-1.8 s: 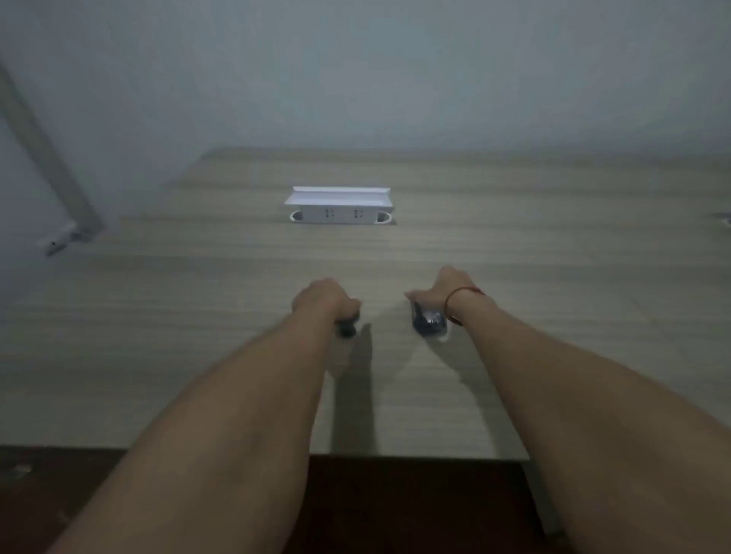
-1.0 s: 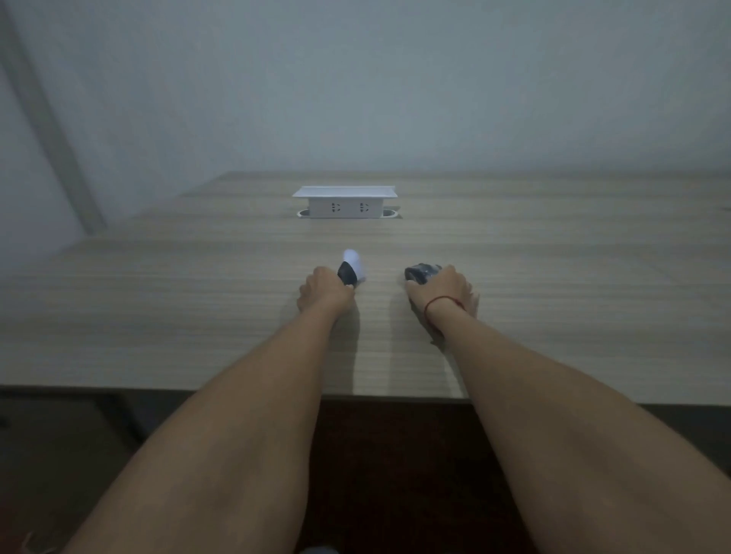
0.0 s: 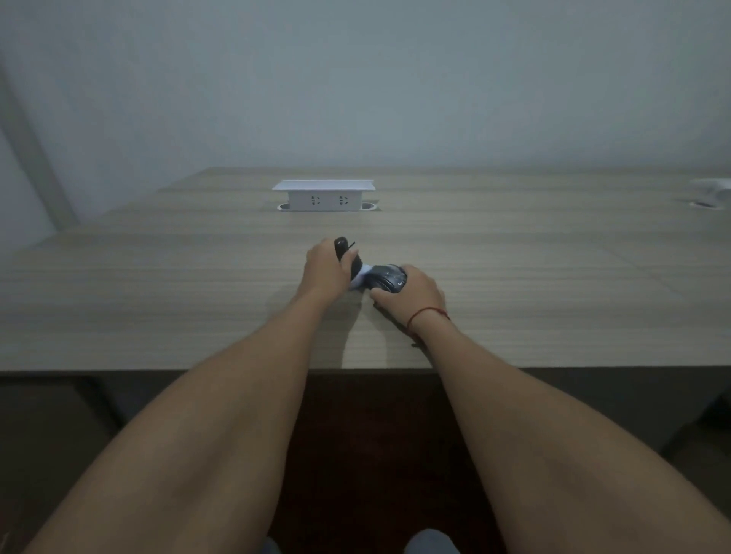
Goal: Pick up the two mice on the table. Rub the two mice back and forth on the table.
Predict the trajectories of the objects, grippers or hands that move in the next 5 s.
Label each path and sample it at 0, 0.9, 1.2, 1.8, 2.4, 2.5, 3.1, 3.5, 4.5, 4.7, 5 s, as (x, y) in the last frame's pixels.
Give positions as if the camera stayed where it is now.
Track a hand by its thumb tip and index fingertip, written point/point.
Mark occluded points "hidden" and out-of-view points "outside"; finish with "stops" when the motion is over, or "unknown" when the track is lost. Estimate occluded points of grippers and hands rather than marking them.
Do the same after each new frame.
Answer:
black-handled brush with white bristles: (352, 263) (352, 264) (361, 259) (360, 258) (374, 259) (357, 260) (349, 261) (367, 281) (362, 258) (356, 256) (350, 259)
black computer mouse: (386, 278) (385, 279) (387, 279) (389, 279) (395, 280) (390, 279) (386, 283) (402, 276) (383, 285) stops
left hand: (351, 244)/(341, 252) (351, 250)/(342, 256) (362, 248)/(356, 254) (360, 241)/(348, 245) (374, 244)/(361, 253) (359, 245)/(347, 253) (343, 247)/(333, 257) (363, 270)/(359, 280) (357, 236)/(348, 243) (357, 238)/(343, 242) (351, 240)/(340, 244)
right hand: (367, 291)/(387, 274) (369, 293)/(389, 276) (370, 293)/(388, 279) (371, 293)/(392, 277) (366, 292)/(388, 279) (369, 292)/(393, 277) (391, 265)/(393, 281) (396, 263)/(403, 276) (366, 296)/(396, 275) (367, 299)/(390, 274) (366, 301)/(390, 269)

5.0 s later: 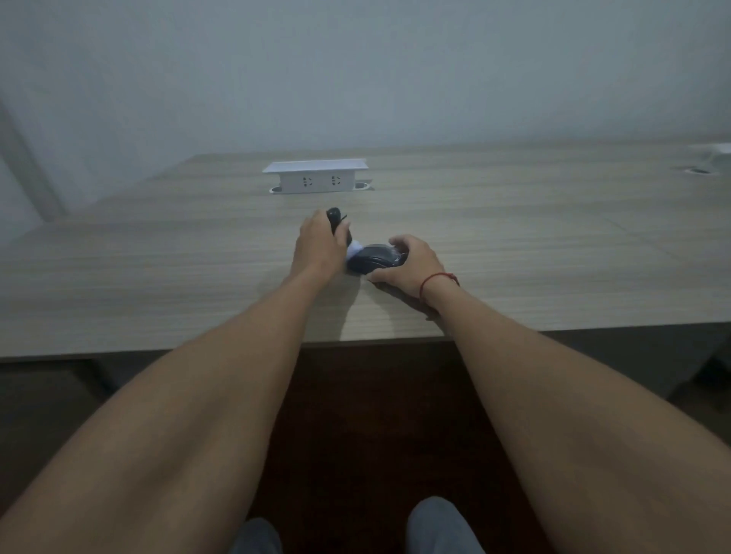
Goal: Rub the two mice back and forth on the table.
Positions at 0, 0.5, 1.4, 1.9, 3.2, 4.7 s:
left hand: (343, 214)/(333, 220) (352, 215)/(341, 217) (343, 223)/(332, 227) (348, 223)/(340, 230) (355, 219)/(347, 225) (356, 224)/(347, 230)
right hand: (361, 276)/(385, 244) (369, 278)/(387, 240) (387, 242)/(406, 245) (363, 259)/(397, 248) (366, 275)/(393, 245) (370, 271)/(392, 246)

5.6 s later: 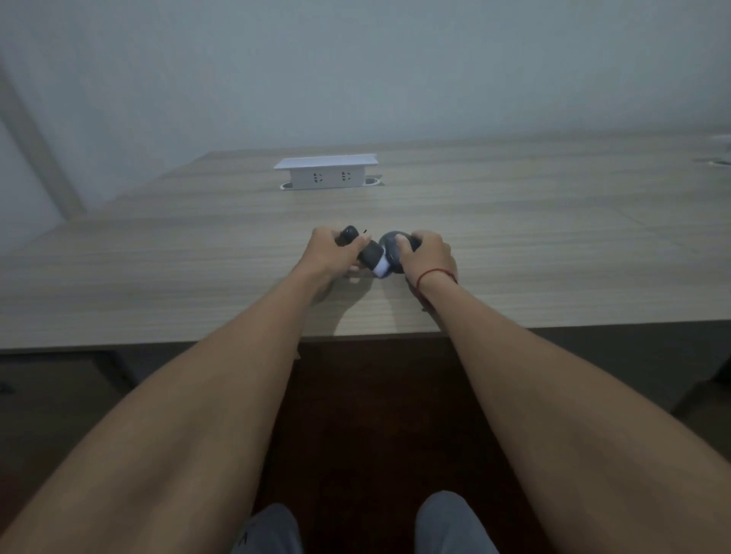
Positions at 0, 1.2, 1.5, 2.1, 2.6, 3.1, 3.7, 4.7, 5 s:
black-handled brush with white bristles: (367, 251) (371, 252) (367, 245) (372, 229) (377, 223) (359, 228) (356, 226) (356, 232) (360, 231)
left hand: (367, 234)/(364, 245) (372, 238)/(366, 248) (371, 230)/(362, 239) (372, 208)/(360, 225) (375, 208)/(365, 219) (358, 211)/(351, 227) (356, 213)/(344, 229) (360, 216)/(346, 230) (362, 211)/(351, 226)
right hand: (402, 233)/(408, 239) (407, 234)/(413, 242) (403, 237)/(410, 240) (370, 261)/(391, 249) (375, 264)/(394, 247) (370, 271)/(394, 244) (373, 272)/(391, 239) (413, 263)/(419, 234) (375, 259)/(402, 246)

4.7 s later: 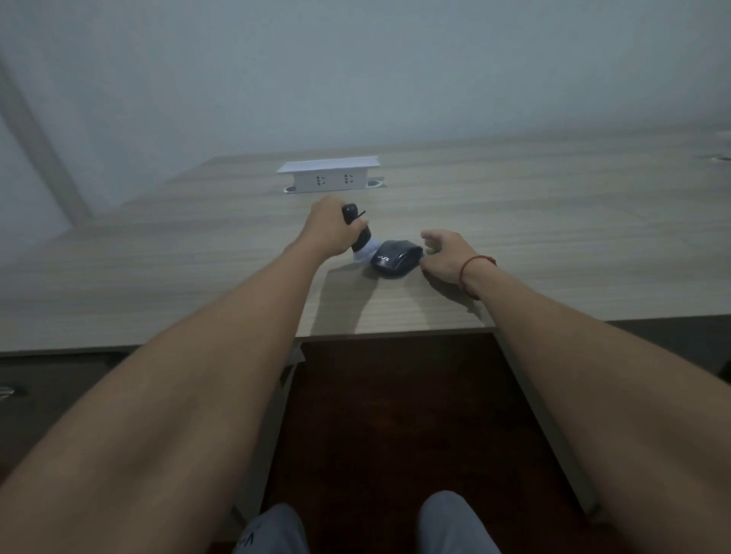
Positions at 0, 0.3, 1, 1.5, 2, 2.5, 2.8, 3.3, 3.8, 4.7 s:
black-handled brush with white bristles: (360, 233) (363, 232) (381, 228) (360, 252) (361, 239) (388, 220) (389, 216) (384, 223) (368, 230) (356, 250)
left hand: (363, 218)/(350, 231) (366, 212)/(354, 228) (382, 209)/(372, 218) (360, 239)/(352, 248) (360, 227)/(354, 231) (388, 209)/(381, 216) (398, 209)/(390, 208) (391, 211)/(379, 213) (366, 218)/(359, 229) (354, 247)/(334, 264)
right hand: (417, 263)/(422, 234) (379, 259)/(406, 247) (378, 265)/(401, 236) (386, 255)/(400, 232) (385, 257)/(399, 238) (388, 257)/(404, 257) stops

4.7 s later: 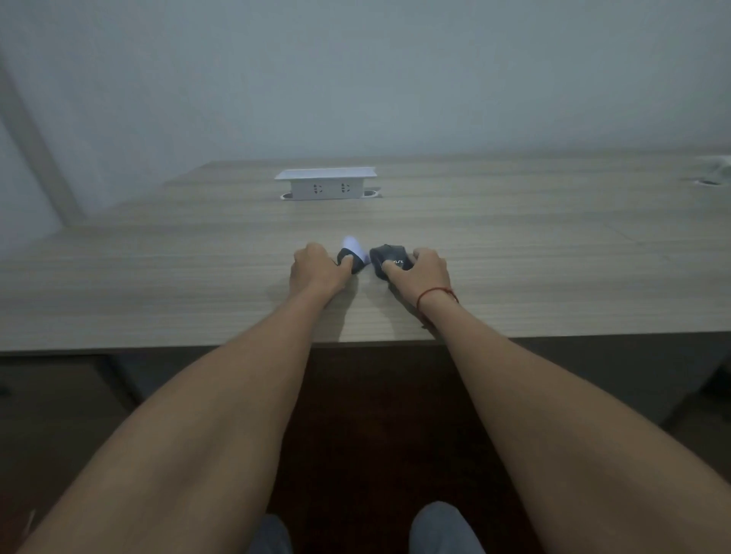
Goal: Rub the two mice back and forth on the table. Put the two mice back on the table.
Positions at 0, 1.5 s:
black computer mouse: (389, 259) (411, 246)
left hand: (349, 255)/(328, 272) (362, 269)/(315, 251)
right hand: (384, 264)/(401, 268) (402, 272)/(430, 258)

